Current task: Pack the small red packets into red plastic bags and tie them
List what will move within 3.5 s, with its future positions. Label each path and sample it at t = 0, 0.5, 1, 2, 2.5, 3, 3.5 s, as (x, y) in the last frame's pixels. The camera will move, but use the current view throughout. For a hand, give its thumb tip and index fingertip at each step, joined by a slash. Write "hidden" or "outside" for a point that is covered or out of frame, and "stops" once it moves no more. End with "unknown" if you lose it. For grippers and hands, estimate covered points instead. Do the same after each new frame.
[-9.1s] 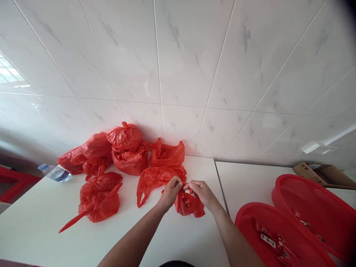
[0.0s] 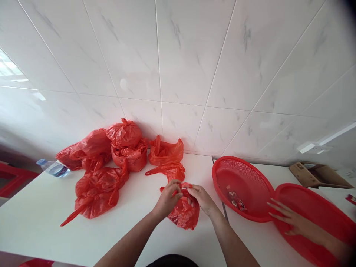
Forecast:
red plastic bag: (185, 211) (185, 213) (178, 220) (121, 190) stops
red plastic bag: (172, 172) (172, 172) (172, 172) (172, 172) (175, 176) (182, 183) (188, 191)
left hand: (182, 194)/(182, 198) (182, 197)/(181, 199) (158, 225)/(158, 223) (148, 208)/(154, 197) unknown
right hand: (188, 187)/(188, 199) (190, 195)/(186, 191) (212, 199)/(209, 197) (182, 194)/(179, 188) (178, 186)/(179, 184) (198, 181)/(194, 183) (209, 183)/(207, 180)

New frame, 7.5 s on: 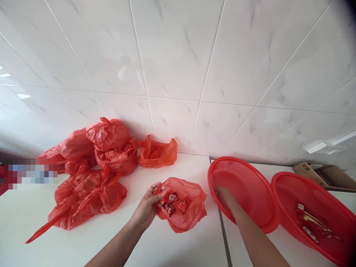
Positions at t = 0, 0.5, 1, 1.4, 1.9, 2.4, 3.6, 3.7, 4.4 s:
red plastic bag: (181, 204) (178, 205) (181, 205) (177, 203) (172, 232) (170, 231) (175, 226) (164, 218) (84, 190)
left hand: (164, 196)/(160, 185) (162, 197)/(159, 184) (155, 202)/(158, 184) (153, 192)/(155, 185) (170, 214)/(174, 213) (167, 207)/(165, 211) (159, 230)/(164, 225) (145, 221)/(149, 222) (136, 163)/(138, 156)
right hand: (220, 188)/(221, 193) (186, 197)/(181, 189) (203, 206)/(204, 209) (213, 187)/(206, 194) (172, 199)/(177, 214) (172, 209)/(170, 207) (199, 217)/(198, 213) (202, 220)/(200, 218) (195, 219)/(193, 218)

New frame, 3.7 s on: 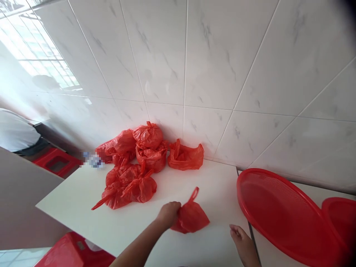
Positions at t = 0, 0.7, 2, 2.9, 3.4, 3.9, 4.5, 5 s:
red plastic bag: (191, 217) (131, 176) stops
red plastic bag: hidden hidden (189, 192) (183, 173) (174, 199) (178, 236) (203, 225) (211, 228)
bunch of empty red plastic bags: (186, 156) (186, 156) (191, 215) (227, 204) (217, 185) (195, 163) stops
left hand: (177, 214)/(180, 216) (171, 160)/(172, 155) (180, 193)/(182, 192) (164, 169)/(162, 165) (157, 191)/(155, 191) (172, 215)/(170, 213) (189, 221)/(191, 208) (187, 210)/(186, 206)
right hand: (232, 229)/(229, 227) (223, 226)/(220, 225) (193, 201)/(192, 195) (235, 203)/(236, 201) (216, 192)/(218, 187) (191, 242)/(191, 224) (223, 228)/(220, 227) (311, 256)/(308, 263)

